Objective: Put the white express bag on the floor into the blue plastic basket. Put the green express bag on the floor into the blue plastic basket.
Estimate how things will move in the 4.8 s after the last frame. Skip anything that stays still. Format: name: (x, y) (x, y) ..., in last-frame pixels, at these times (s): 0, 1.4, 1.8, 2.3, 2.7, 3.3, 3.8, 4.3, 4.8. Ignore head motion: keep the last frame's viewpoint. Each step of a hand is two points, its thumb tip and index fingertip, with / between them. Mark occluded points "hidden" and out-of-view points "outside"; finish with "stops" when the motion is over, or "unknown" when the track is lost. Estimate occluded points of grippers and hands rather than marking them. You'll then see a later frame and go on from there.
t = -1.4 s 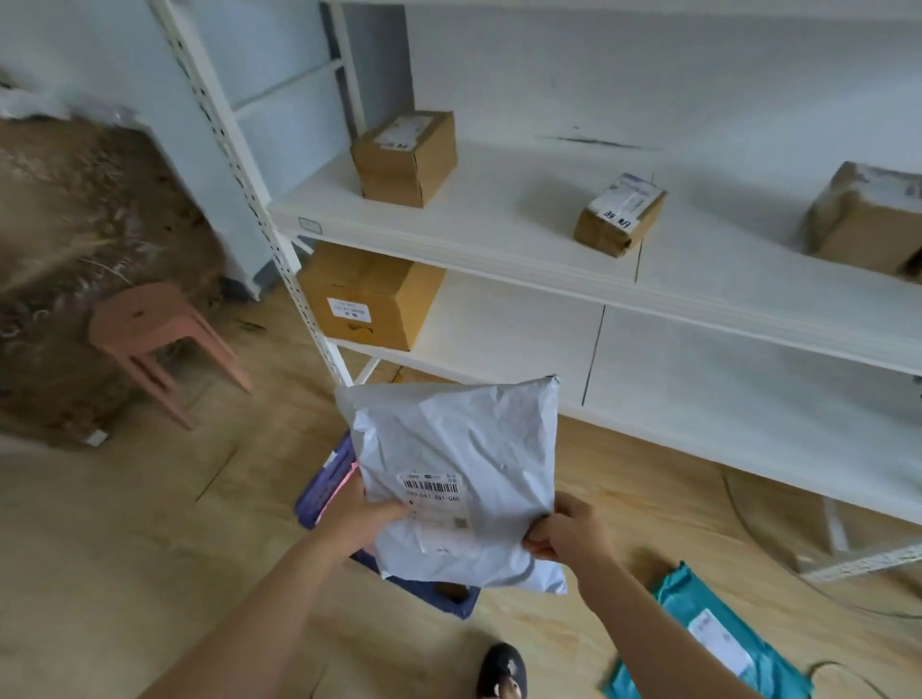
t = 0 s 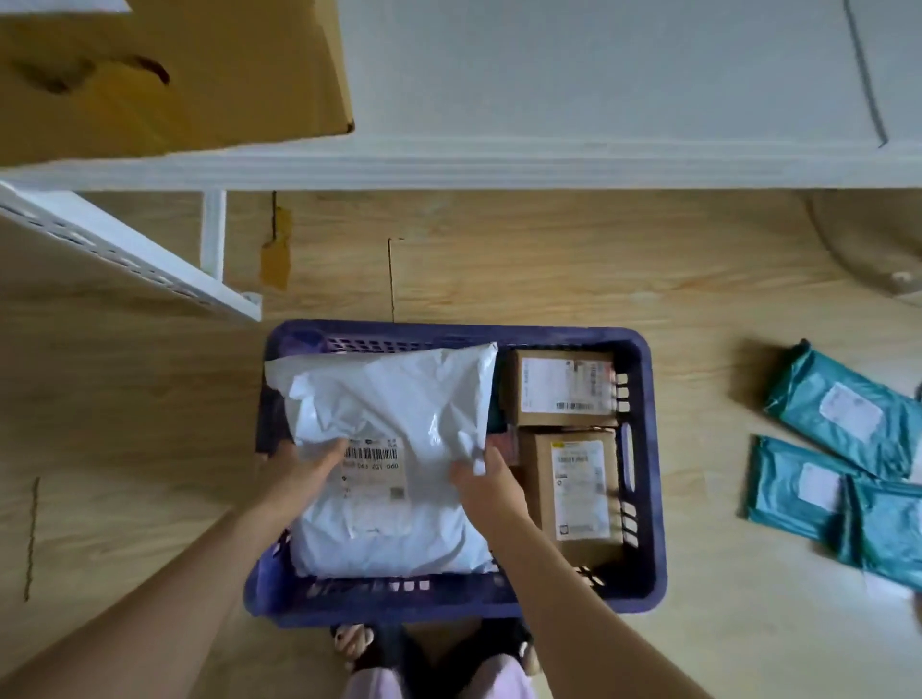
left hand: (359, 431)/(347, 450) (371, 483)/(385, 395) (403, 464)/(410, 368) unknown
right hand: (458, 454)/(475, 441) (422, 502)/(415, 424) (489, 457)/(479, 380) unknown

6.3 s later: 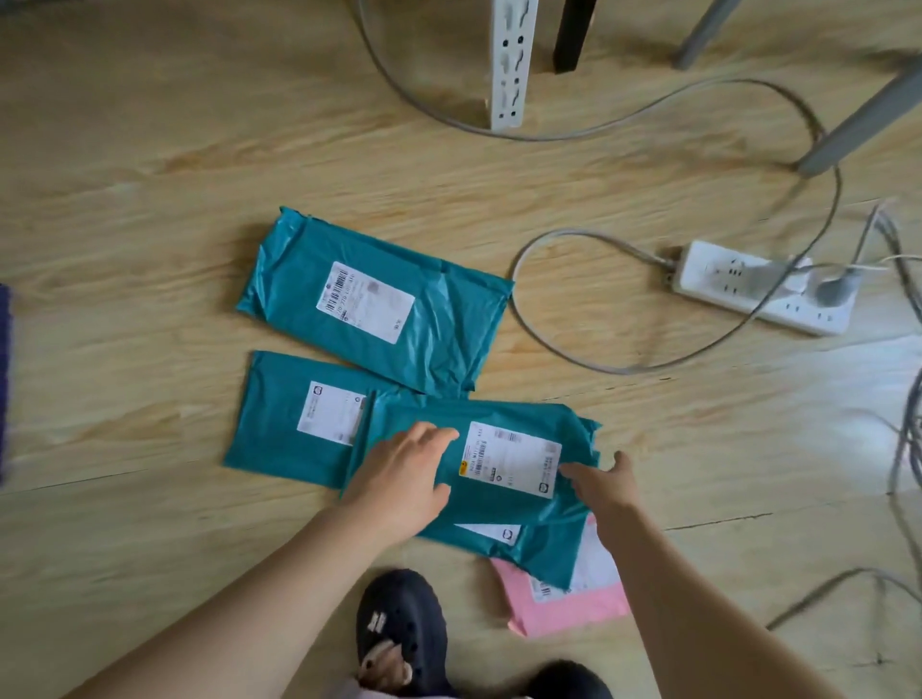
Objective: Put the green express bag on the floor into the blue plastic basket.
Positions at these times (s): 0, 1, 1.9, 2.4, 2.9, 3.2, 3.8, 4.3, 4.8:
green express bag: (483, 464) hidden hidden hidden hidden hidden outside outside outside

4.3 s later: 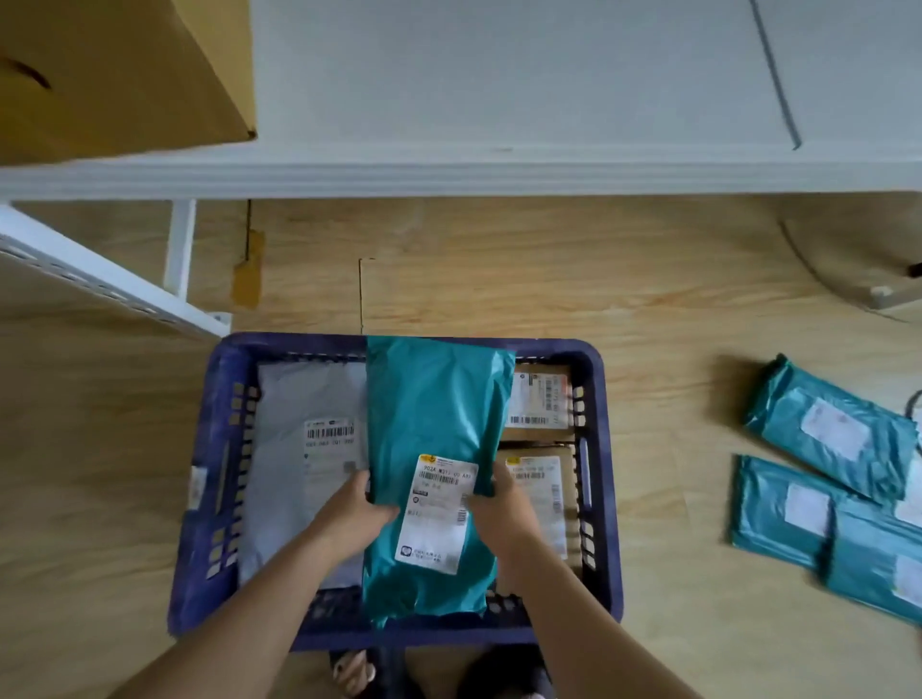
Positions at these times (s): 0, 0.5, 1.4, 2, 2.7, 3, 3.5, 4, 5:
green express bag: (432, 473) (429, 463) (412, 467) (423, 472) (433, 492) stops
left hand: (400, 510)/(388, 480) (389, 474)/(398, 390) (395, 450)/(373, 384) (405, 448)/(398, 374) (421, 445)/(418, 390) (563, 461)/(556, 409) unknown
right hand: (473, 499)/(470, 465) (457, 483)/(429, 411) (456, 453)/(460, 405) (435, 520)/(413, 450) (501, 497)/(473, 467) (705, 516)/(649, 472) unknown

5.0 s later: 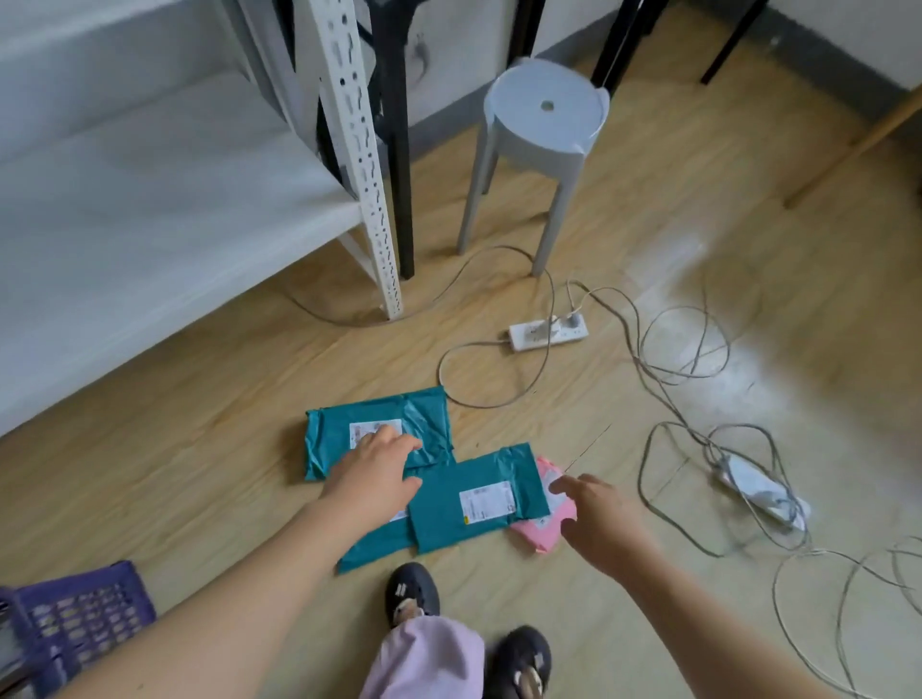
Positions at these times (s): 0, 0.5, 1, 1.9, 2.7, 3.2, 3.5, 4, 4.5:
flat green express bag: (478, 499) (478, 499) (478, 499) (565, 481) (561, 448) (511, 424) (279, 521) outside outside
pink express bag: (547, 509) (547, 509) (547, 509) (547, 509) (495, 463) (378, 451) (12, 677) hidden hidden
left hand: (422, 466)/(422, 430) (454, 482)/(453, 455) (448, 481)/(449, 456) (518, 488)/(505, 475) (496, 454)/(495, 452) (352, 473)/(351, 465) outside unknown
right hand: (558, 516)/(545, 480) (511, 496)/(496, 471) (481, 489)/(465, 458) (586, 486)/(581, 478) (600, 469)/(588, 458) (585, 442)/(558, 427) (397, 535)/(360, 502) outside outside

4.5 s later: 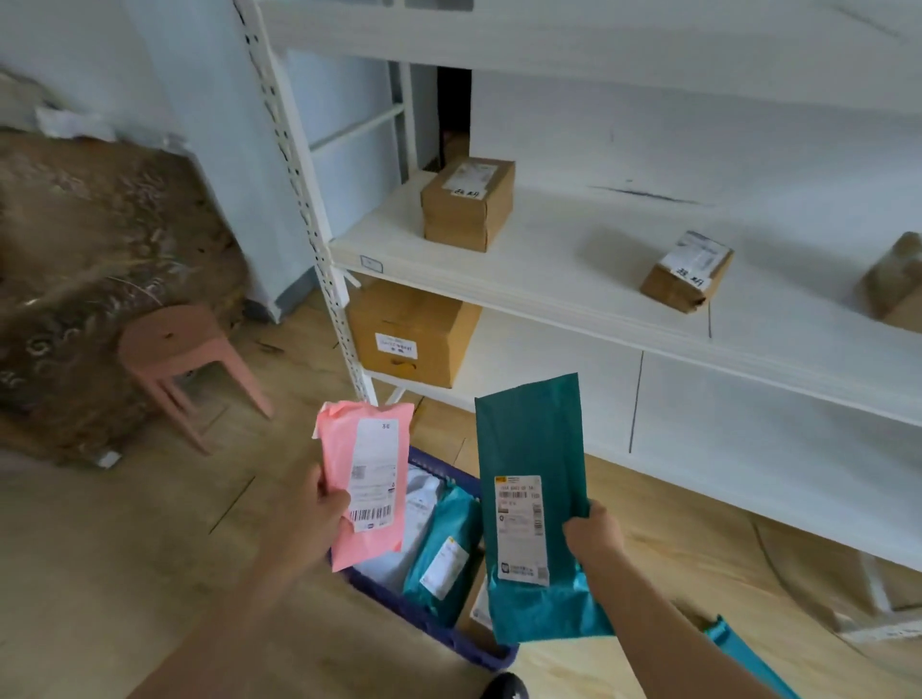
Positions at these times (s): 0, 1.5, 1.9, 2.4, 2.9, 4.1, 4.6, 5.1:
flat green express bag: (537, 512) (400, 548) (392, 555) (399, 562) stops
pink express bag: (366, 481) (401, 459) (400, 477) (406, 493) (402, 499) (405, 490) (416, 494) (416, 494)
left hand: (342, 492)/(325, 500) (390, 461)/(388, 460) (388, 478)/(387, 477) (398, 478)/(395, 479) (384, 493)/(389, 491) (391, 497)/(416, 491) (417, 474)/(435, 467) (459, 446)/(493, 439)
right hand: (579, 531)/(568, 509) (424, 539)/(418, 533) (405, 575)/(408, 545) (405, 509)/(426, 504) (414, 507)/(427, 473) (416, 539)/(418, 515) (455, 502)/(451, 494) (507, 483)/(501, 468)

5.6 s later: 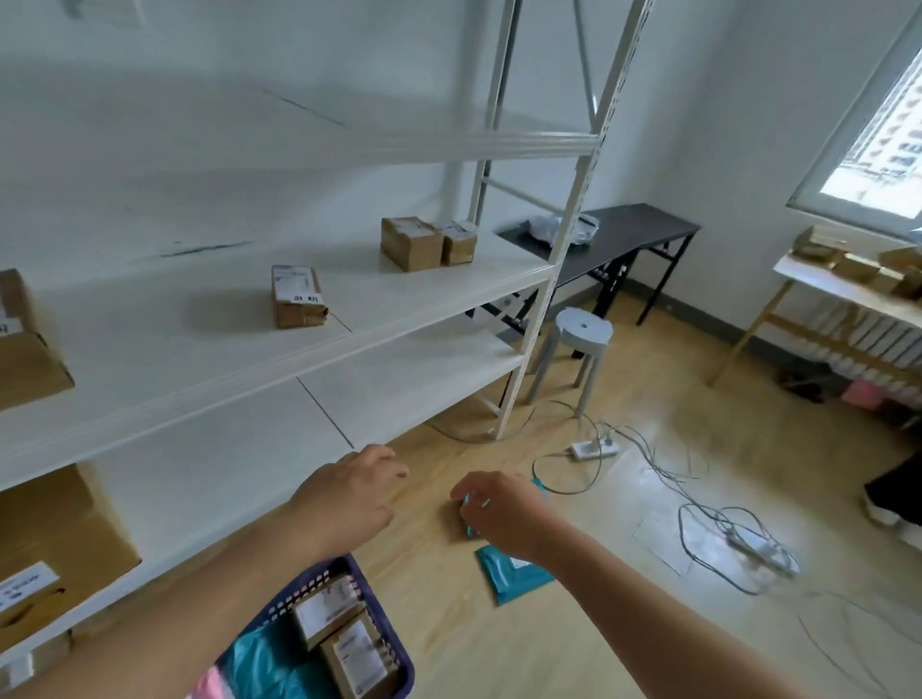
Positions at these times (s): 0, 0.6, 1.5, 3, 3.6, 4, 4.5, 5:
green express bag: (514, 572) (514, 572) (514, 572) (514, 572) (532, 564) (526, 549) (533, 529) (531, 515)
wrinkled green express bag: (471, 513) (471, 513) (471, 513) (471, 513) (507, 515) (520, 487) (546, 441) (553, 432)
left hand: (399, 497)/(417, 456) (637, 458)/(626, 432) (576, 391)/(565, 381) (508, 538)/(501, 526) (518, 559)/(504, 552) (511, 539)/(510, 541) (535, 524)/(524, 520) (550, 518)/(531, 508)
right hand: (468, 503)/(447, 494) (694, 460)/(674, 452) (637, 391)/(623, 392) (520, 494)/(508, 480) (516, 506)/(513, 495) (532, 476)/(531, 470) (564, 423)/(563, 417) (578, 408)/(572, 403)

